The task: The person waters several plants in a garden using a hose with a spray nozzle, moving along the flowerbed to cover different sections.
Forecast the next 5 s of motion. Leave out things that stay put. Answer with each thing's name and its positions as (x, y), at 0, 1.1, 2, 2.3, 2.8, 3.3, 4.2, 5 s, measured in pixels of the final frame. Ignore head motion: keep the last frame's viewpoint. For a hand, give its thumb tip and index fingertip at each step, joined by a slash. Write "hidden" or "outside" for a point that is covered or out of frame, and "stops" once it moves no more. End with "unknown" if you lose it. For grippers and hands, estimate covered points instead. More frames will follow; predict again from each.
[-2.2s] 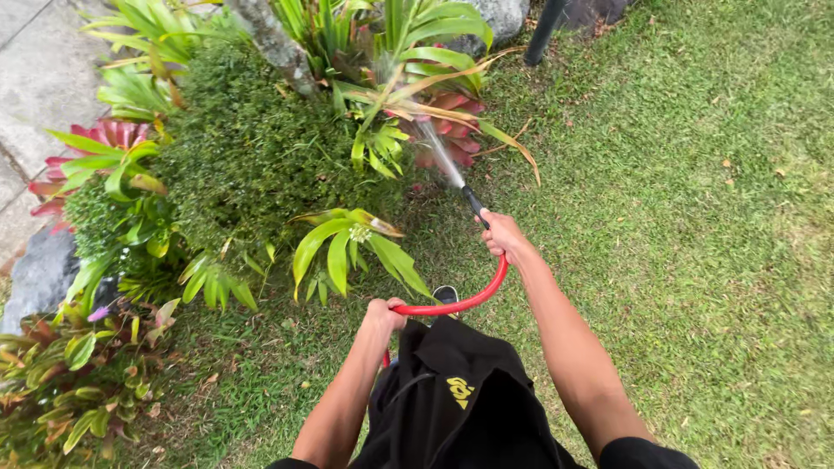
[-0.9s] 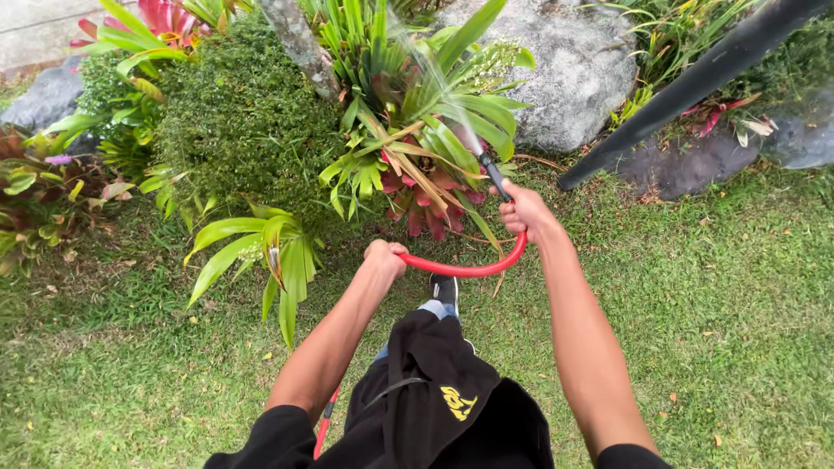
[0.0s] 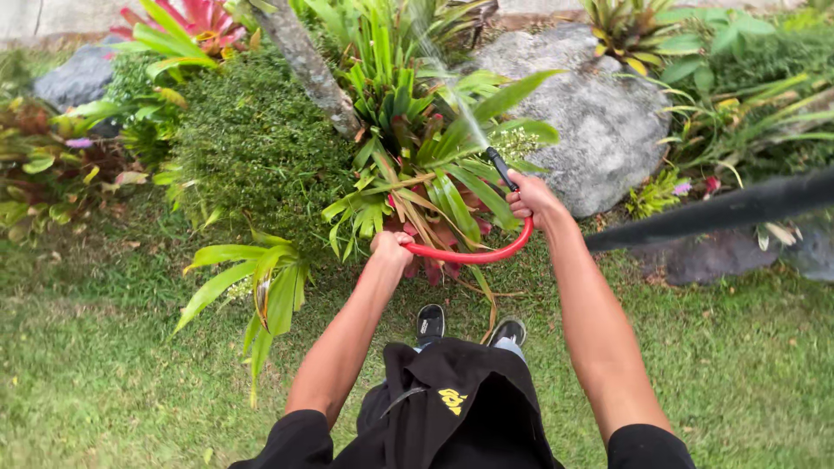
red garden hose with black spray nozzle: (480, 258) (509, 301) (476, 370) (476, 380) (475, 386) (482, 379) (479, 377) (476, 371)
left hand: (388, 231)/(393, 233) (412, 323)/(422, 328) (383, 373)/(390, 378) (381, 380)/(388, 386) (381, 384)/(388, 390) (383, 371)/(390, 377) stops
right hand: (511, 173)/(501, 184) (506, 201)/(498, 209) (452, 277)/(448, 287) (462, 285)/(457, 294) (450, 300)/(449, 312) (484, 289)/(479, 300) (487, 284)/(480, 293) (492, 275)/(486, 284)

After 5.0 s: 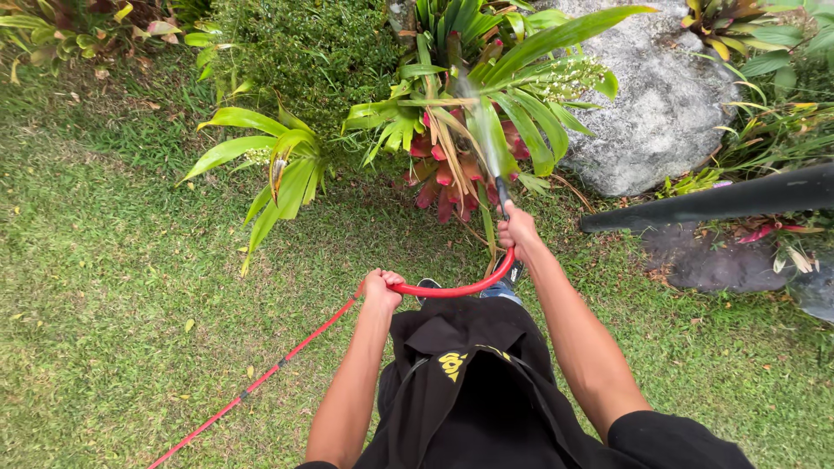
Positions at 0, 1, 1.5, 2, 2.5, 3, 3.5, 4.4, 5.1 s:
red garden hose with black spray nozzle: (467, 290) (453, 260) (449, 270) (442, 286) (450, 297) (450, 303) (457, 301) (444, 285) (442, 284)
left hand: (377, 265)/(382, 272) (368, 253)/(371, 257) (364, 264)/(366, 270) (358, 282)/(362, 289) (364, 284)/(368, 288) (368, 291)/(370, 295) (374, 281)/(375, 288) (359, 281)/(364, 288) (359, 278)/(363, 285)
right hand: (509, 203)/(500, 211) (485, 150)/(476, 156) (468, 168)/(463, 179) (436, 181)/(431, 191) (452, 197)/(443, 207) (443, 208)/(440, 220) (469, 208)/(463, 217) (447, 182)/(442, 189) (439, 179)/(434, 187)

